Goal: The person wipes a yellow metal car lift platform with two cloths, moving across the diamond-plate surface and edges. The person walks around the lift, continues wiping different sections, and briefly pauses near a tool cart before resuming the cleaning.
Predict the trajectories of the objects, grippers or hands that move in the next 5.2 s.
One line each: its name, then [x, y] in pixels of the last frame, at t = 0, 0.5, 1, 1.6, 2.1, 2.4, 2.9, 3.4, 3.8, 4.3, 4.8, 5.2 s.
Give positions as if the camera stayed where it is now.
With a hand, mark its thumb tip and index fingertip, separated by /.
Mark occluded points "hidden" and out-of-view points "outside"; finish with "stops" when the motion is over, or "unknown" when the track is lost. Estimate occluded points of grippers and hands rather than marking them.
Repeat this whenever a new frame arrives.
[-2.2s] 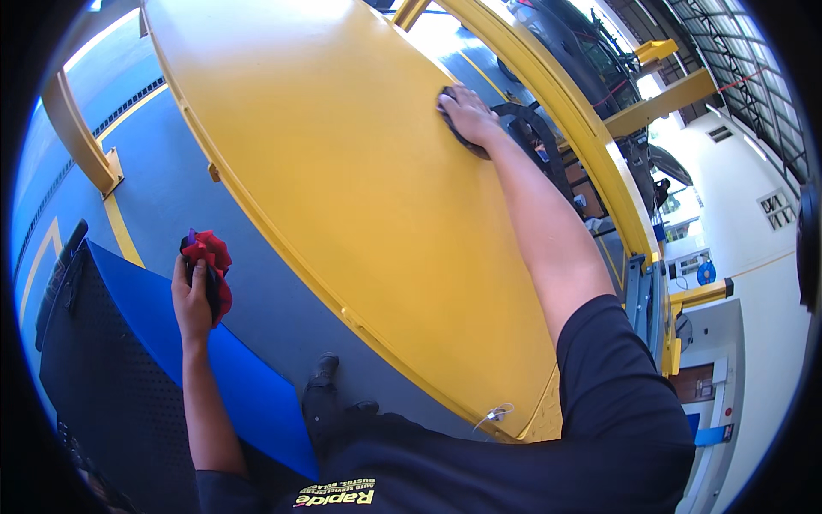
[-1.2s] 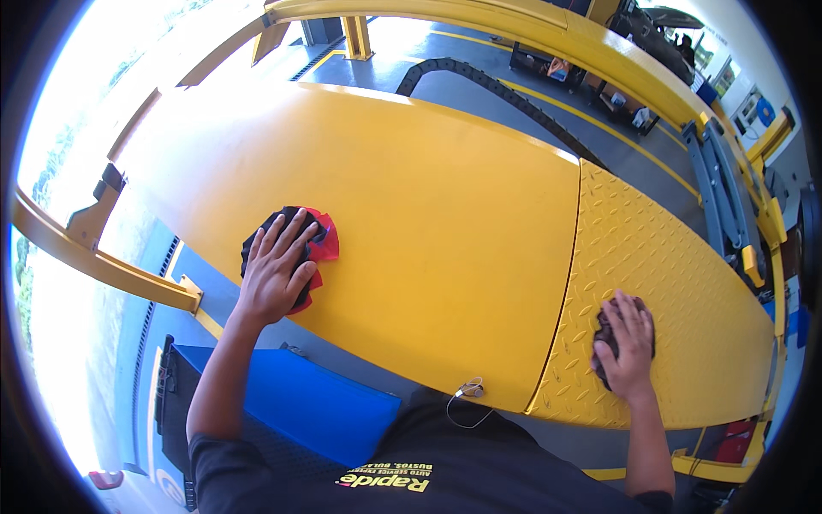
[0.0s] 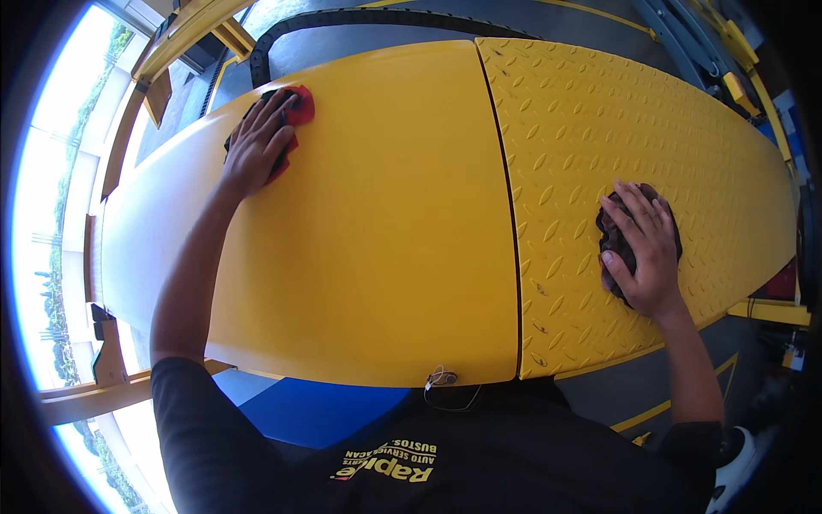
red and black cloth: [270, 131] [397, 311] [477, 89] [443, 194] [471, 66] [606, 243] [546, 127] [495, 164] [513, 136] [530, 141] [511, 134] [486, 146]
dark brown and black cloth: [638, 242] [633, 238] [623, 207] [529, 83] [621, 292] [723, 255] [698, 275] [732, 280] [675, 199] [630, 93] [667, 142] [673, 279]
left hand: [298, 133]/[301, 99] [406, 337]/[442, 300] [509, 112]/[515, 77] [481, 214]/[486, 165] [502, 73]/[493, 46] [610, 265]/[638, 232] [574, 149]/[569, 112] [526, 174]/[510, 134] [550, 140]/[529, 103] [564, 142]/[549, 100] [535, 138]/[523, 97] [507, 145]/[494, 103]
right hand: [614, 258]/[615, 207] [601, 253]/[602, 202] [597, 215]/[603, 156] [489, 80]/[495, 48] [587, 318]/[594, 256] [710, 233]/[724, 208] [687, 260]/[704, 235] [719, 262]/[732, 240] [649, 221]/[644, 172] [602, 103]/[600, 59] [644, 131]/[638, 98] [664, 277]/[655, 257]

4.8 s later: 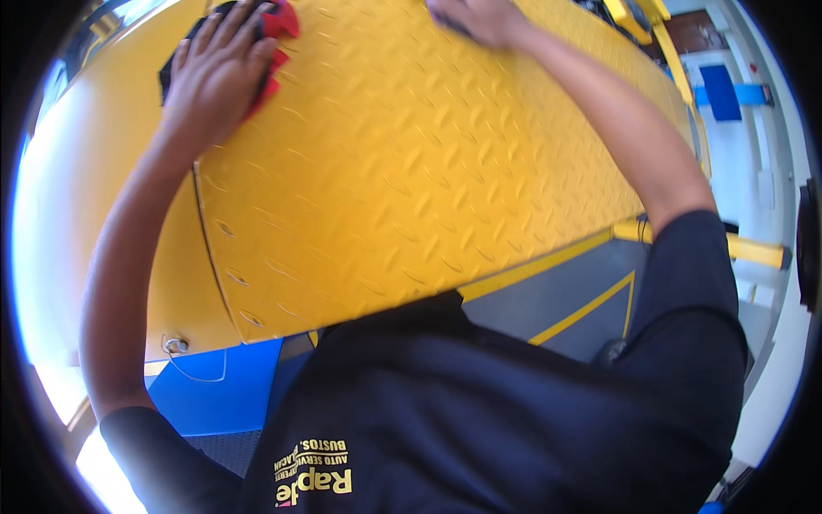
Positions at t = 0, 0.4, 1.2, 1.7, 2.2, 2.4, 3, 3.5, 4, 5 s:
red and black cloth: [231, 54] [210, 75] [265, 24] [250, 36] [248, 27] [238, 66] [271, 9] [349, 45] outside [542, 121]
dark brown and black cloth: [462, 18] [473, 174] outside [528, 3] [556, 13] outside [538, 7] [585, 199] [595, 114] [622, 199]
left hand: [255, 48]/[249, 11] [229, 67]/[222, 29] [273, 27]/outside [266, 28]/[252, 4] [250, 46]/[250, 25] [264, 69]/[252, 36] [293, 13]/outside [384, 61]/[380, 11] outside [536, 161]/[555, 137]
right hand: [419, 7]/outside [457, 173]/[430, 147] outside outside [536, 14]/outside outside outside [561, 218]/[567, 164] [578, 109]/[585, 79] [604, 193]/[617, 161]

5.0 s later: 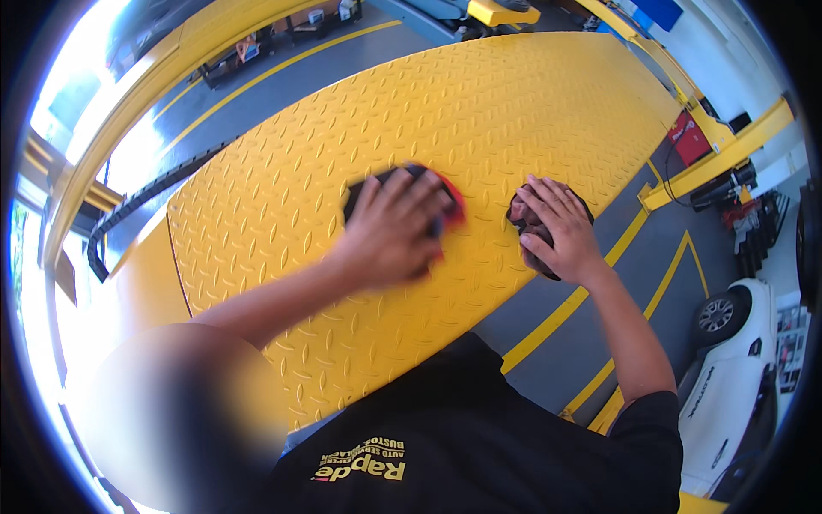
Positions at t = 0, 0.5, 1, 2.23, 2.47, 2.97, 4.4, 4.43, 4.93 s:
red and black cloth: [405, 213] [310, 206] [303, 165] [386, 135] [358, 143] [331, 150] [290, 121] stops
dark brown and black cloth: [548, 229] [395, 108] [528, 240] [619, 145] [551, 171] [606, 132] [526, 143] [516, 160] [605, 85]
left hand: [418, 256]/[429, 218] [340, 202]/[320, 167] [323, 157]/[304, 132] [402, 141]/[403, 123] [371, 145]/[371, 129] [341, 143]/[323, 130] [303, 117]/[295, 104] [303, 115]/[295, 104] [292, 112]/[289, 100]
right hand: [521, 237]/[521, 190] [378, 126]/[359, 95] [545, 284]/[502, 275] [602, 148]/[596, 126] [531, 175]/[528, 155] [594, 135]/[583, 121] [542, 123]/[531, 105] [522, 147]/[507, 126] [596, 77]/[596, 68]

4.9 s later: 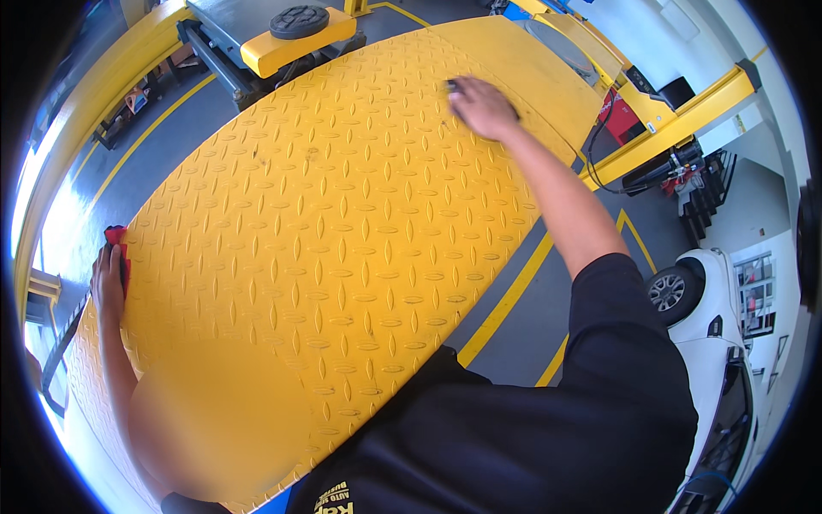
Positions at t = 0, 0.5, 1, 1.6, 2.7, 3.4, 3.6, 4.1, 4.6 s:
red and black cloth: [114, 261] [119, 265] [115, 272] [119, 258] [122, 249] [122, 252] [119, 258] [118, 252] [332, 384]
dark brown and black cloth: [479, 105] [509, 117] [267, 286] [342, 127] [361, 124] [316, 130] [281, 158] [334, 188] [491, 182]
left hand: [116, 255]/[113, 237] [119, 267]/[117, 245] [117, 271]/[114, 253] [124, 253]/[121, 233] [123, 239]/[119, 224] [123, 244]/[119, 225] [122, 247]/[118, 230] [123, 241]/[116, 232] [329, 408]/[350, 367]
right hand: [461, 98]/[466, 81] [491, 109]/[490, 89] [256, 307]/[235, 296] [322, 135]/[308, 109] [329, 129]/[323, 97] [281, 140]/[279, 108] [253, 170]/[241, 139] [306, 201]/[292, 166] [472, 181]/[470, 149]

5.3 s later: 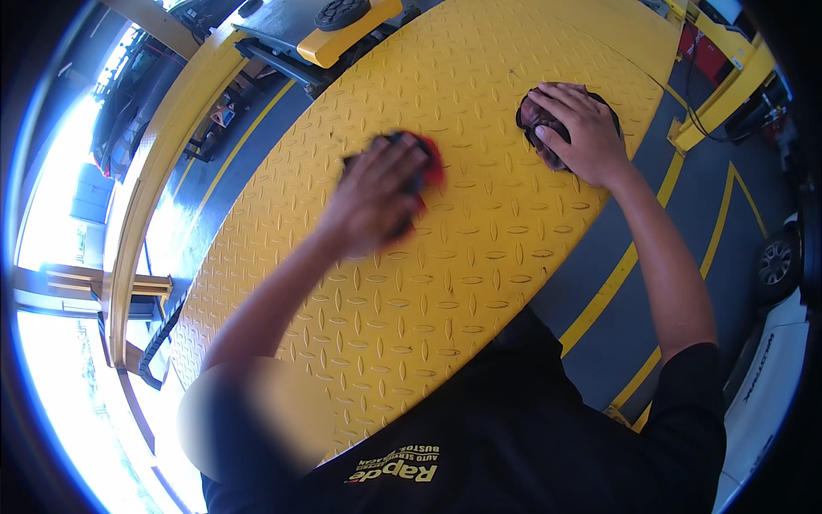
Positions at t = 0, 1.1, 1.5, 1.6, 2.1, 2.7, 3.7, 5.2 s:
red and black cloth: [392, 182] [369, 171] [338, 145] [334, 150] [322, 132] [383, 110] [394, 103] [441, 18]
dark brown and black cloth: [566, 126] [466, 125] [409, 49] [457, 18] [427, 63] [530, 25] [638, 98] [642, 79]
left hand: [402, 212]/[412, 180] [400, 163]/[374, 145] [359, 132]/[336, 123] [356, 136]/[334, 127] [337, 120]/[321, 109] [396, 102]/[372, 92] [424, 90]/[400, 72] [461, 9]/[435, 4]
right hand: [539, 131]/[533, 93] [462, 155]/[416, 130] [390, 59]/[377, 42] [436, 22]/[428, 6] [410, 84]/[396, 65] [509, 36]/[493, 18] [626, 116]/[616, 102] [642, 100]/[620, 66]

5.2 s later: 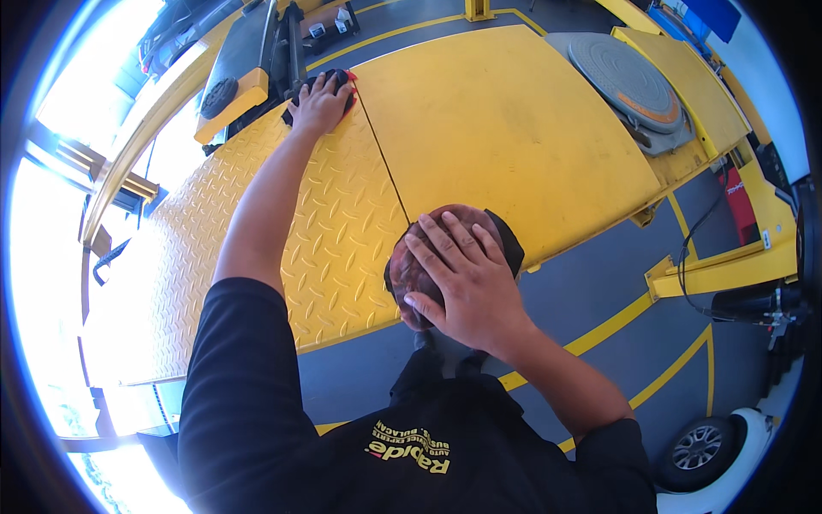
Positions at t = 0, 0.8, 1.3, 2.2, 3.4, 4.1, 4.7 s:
dark brown and black cloth: [451, 265] [396, 66] [523, 43] [490, 160] [588, 162] [469, 52] [630, 181]
left hand: [345, 91]/[332, 77] [347, 80]/[337, 68] [339, 83]/[328, 74] [326, 82]/[315, 72] [335, 81]/[325, 72] [330, 84]/[318, 77] [333, 80]/[325, 73]
right hand: [414, 296]/[414, 239] [363, 69]/[368, 52] [496, 34]/[500, 22] [457, 171]/[445, 135] [587, 149]/[589, 124] [448, 47]/[449, 30] [618, 173]/[618, 141]

